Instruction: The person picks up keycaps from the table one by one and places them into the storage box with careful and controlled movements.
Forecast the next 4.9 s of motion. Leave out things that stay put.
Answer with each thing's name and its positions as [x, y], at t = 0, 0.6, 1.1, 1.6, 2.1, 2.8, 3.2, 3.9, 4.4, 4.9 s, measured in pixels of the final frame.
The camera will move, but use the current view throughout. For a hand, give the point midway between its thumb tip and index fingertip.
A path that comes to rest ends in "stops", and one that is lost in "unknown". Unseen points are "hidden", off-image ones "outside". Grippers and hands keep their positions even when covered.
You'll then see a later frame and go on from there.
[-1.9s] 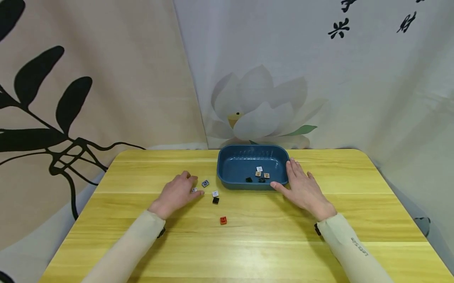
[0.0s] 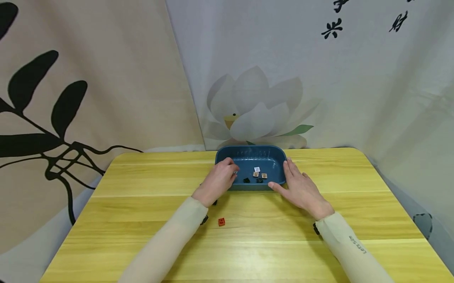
left hand: [234, 173] [233, 170] [217, 165] [199, 173] [204, 187] [201, 192] [201, 186] [221, 171] [233, 170] [236, 172]

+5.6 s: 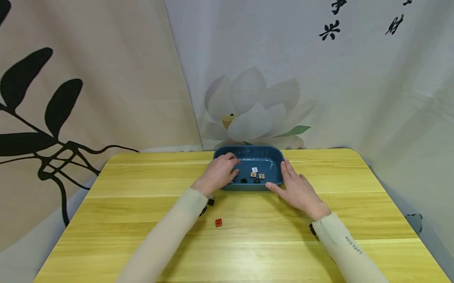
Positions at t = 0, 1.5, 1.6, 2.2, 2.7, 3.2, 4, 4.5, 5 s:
left hand: [235, 168] [234, 227] [232, 229] [220, 226] [215, 226] [218, 217] [215, 183] [225, 173] [232, 171]

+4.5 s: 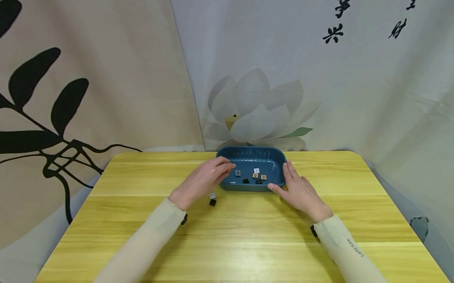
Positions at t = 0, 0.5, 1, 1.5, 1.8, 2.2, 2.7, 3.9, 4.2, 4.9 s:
left hand: [228, 173] [234, 171] [231, 166] [228, 168] [232, 168] [224, 163] [210, 174] [210, 202] [208, 202] [205, 204]

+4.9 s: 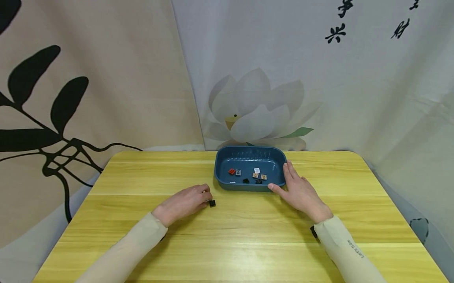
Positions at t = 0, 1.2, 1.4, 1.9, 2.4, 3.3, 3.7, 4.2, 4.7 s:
left hand: [205, 203] [214, 194] [219, 190] [231, 178] [238, 174] [235, 174] [236, 173] [236, 171] [231, 184]

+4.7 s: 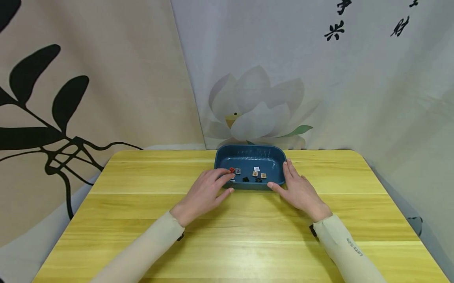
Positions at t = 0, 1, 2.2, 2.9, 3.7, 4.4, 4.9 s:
black keycap: hidden hidden hidden [215, 196] hidden hidden [242, 173]
left hand: [229, 183] [218, 211] [209, 205] [212, 203] [232, 184] [241, 171] [240, 174]

